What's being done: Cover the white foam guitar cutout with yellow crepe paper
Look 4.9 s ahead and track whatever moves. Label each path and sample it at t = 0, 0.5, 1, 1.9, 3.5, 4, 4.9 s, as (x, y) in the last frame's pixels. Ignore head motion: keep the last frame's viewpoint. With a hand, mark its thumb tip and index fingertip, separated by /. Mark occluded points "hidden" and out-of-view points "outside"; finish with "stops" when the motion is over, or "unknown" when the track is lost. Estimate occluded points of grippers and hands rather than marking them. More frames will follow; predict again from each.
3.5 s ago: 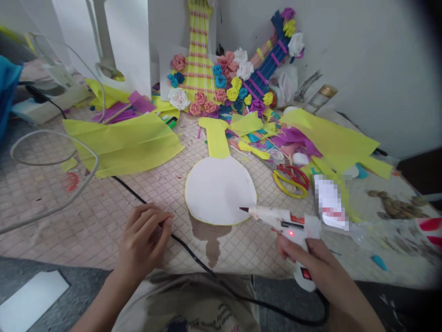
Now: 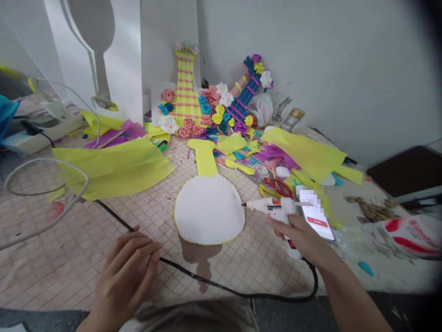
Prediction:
white hot glue gun: (280, 213) (288, 226) (285, 246) (284, 227) hidden (310, 293) (310, 293)
yellow crepe paper sheet: (114, 168) (114, 168) (114, 168) (114, 168) (117, 168) (156, 200) (203, 251)
left hand: (155, 256)/(162, 250) (156, 255)/(164, 249) (157, 253)/(164, 250) (155, 255)/(163, 251) (131, 193)/(133, 196) (187, 239)/(188, 243) (158, 198)/(175, 188)
right hand: (267, 219)/(282, 237) (273, 232)/(284, 252) (273, 254)/(283, 276) (271, 233)/(287, 252) unknown

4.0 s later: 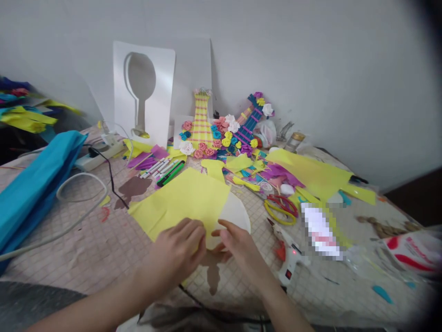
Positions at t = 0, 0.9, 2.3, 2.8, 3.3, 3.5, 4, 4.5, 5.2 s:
yellow crepe paper sheet: (183, 205) (215, 244) (217, 228) (216, 221) (217, 220) (217, 221) (217, 222) stops
left hand: (202, 237)/(203, 242) (184, 203)/(194, 198) (187, 188)/(177, 194) (182, 199)/(178, 200) (184, 199)/(179, 201) (184, 199)/(180, 202) (185, 200)/(180, 201) (196, 199)/(199, 196) (186, 212)/(189, 198)

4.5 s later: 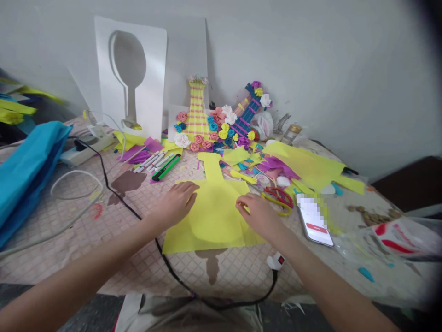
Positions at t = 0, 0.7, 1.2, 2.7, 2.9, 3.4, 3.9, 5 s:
thin wooden stick: hidden hidden hidden (213, 193) (214, 194) (210, 200) (207, 202) (200, 203)
left hand: (193, 193)/(196, 190) (182, 206)/(186, 192) (181, 207)/(184, 194) (181, 207)/(185, 197) (181, 207)/(185, 197) (180, 206)/(184, 197) (179, 207)/(184, 196) (196, 224)/(206, 209)
right hand: (242, 205)/(239, 209) (291, 203)/(288, 206) (273, 181)/(275, 177) (213, 192)/(209, 196) (214, 192)/(209, 196) (207, 196)/(203, 195) (204, 195)/(200, 193) (196, 195)/(194, 181)

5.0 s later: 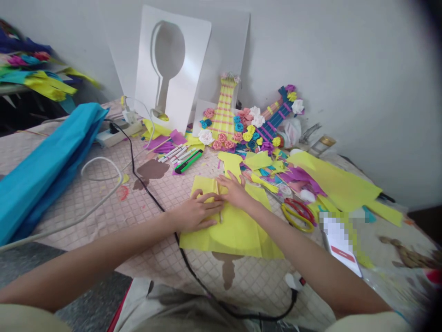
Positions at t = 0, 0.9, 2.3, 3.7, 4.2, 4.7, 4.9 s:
thin wooden stick: (220, 202) (213, 201) (212, 202) (210, 200) (212, 197) (216, 203) (216, 205)
left hand: (217, 223)/(227, 210) (206, 214)/(217, 208) (194, 205)/(196, 197) (204, 230)/(216, 213) (211, 236)/(222, 212) (197, 223)/(203, 206) (197, 222)/(202, 205)
right hand: (215, 193)/(214, 179) (211, 193)/(207, 178) (207, 194)/(209, 182) (205, 191)/(207, 183) (211, 193)/(216, 184) (213, 201)/(219, 206) (218, 207)/(221, 211)

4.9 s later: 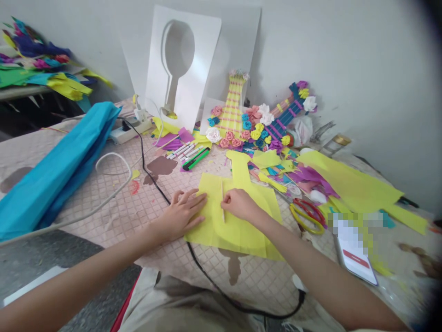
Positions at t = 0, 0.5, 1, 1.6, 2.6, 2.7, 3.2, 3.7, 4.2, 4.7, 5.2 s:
thin wooden stick: (223, 202) (227, 205) (227, 217) (232, 232) (229, 241) (228, 241) (225, 243) (229, 242) (254, 229) (248, 238) (255, 246)
left hand: (204, 218)/(209, 202) (203, 218)/(209, 202) (206, 216)/(218, 203) (215, 231)/(226, 218) (213, 229)/(222, 227) (214, 229)/(222, 227) (211, 229)/(216, 228) (215, 224)/(221, 228) (244, 243)/(246, 243) (241, 251)/(250, 243) (249, 259)/(255, 252)
right hand: (225, 204)/(228, 209) (229, 206)/(230, 211) (236, 227)/(227, 222) (234, 231)/(226, 231) (221, 239)/(221, 222) (220, 239)/(222, 220) (214, 244)/(222, 216) (235, 240)/(238, 246) (265, 226)/(254, 230) (261, 253)/(248, 233) (272, 263)/(255, 249)

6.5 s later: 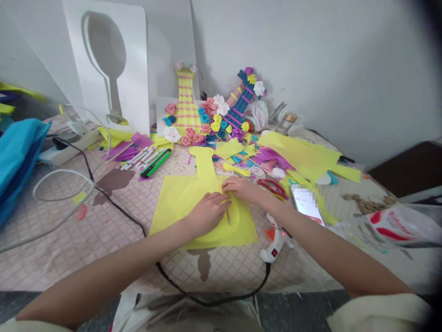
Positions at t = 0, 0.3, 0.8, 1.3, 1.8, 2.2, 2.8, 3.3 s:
thin wooden stick: (227, 208) (232, 207) (235, 199) (232, 197) (219, 182) (228, 196) (232, 193) (216, 188)
left hand: (225, 210)/(231, 209) (229, 214)/(234, 205) (245, 220)/(245, 199) (238, 224)/(242, 203) (212, 196)/(218, 186) (222, 204)/(223, 187) (234, 195)/(233, 179) (202, 188)/(208, 178)
right hand: (229, 188)/(223, 195) (233, 188)/(226, 193) (240, 185)/(234, 187) (230, 190)/(234, 195) (219, 183)/(223, 188) (237, 200)/(237, 202) (237, 197)/(239, 203) (227, 192)/(223, 194)

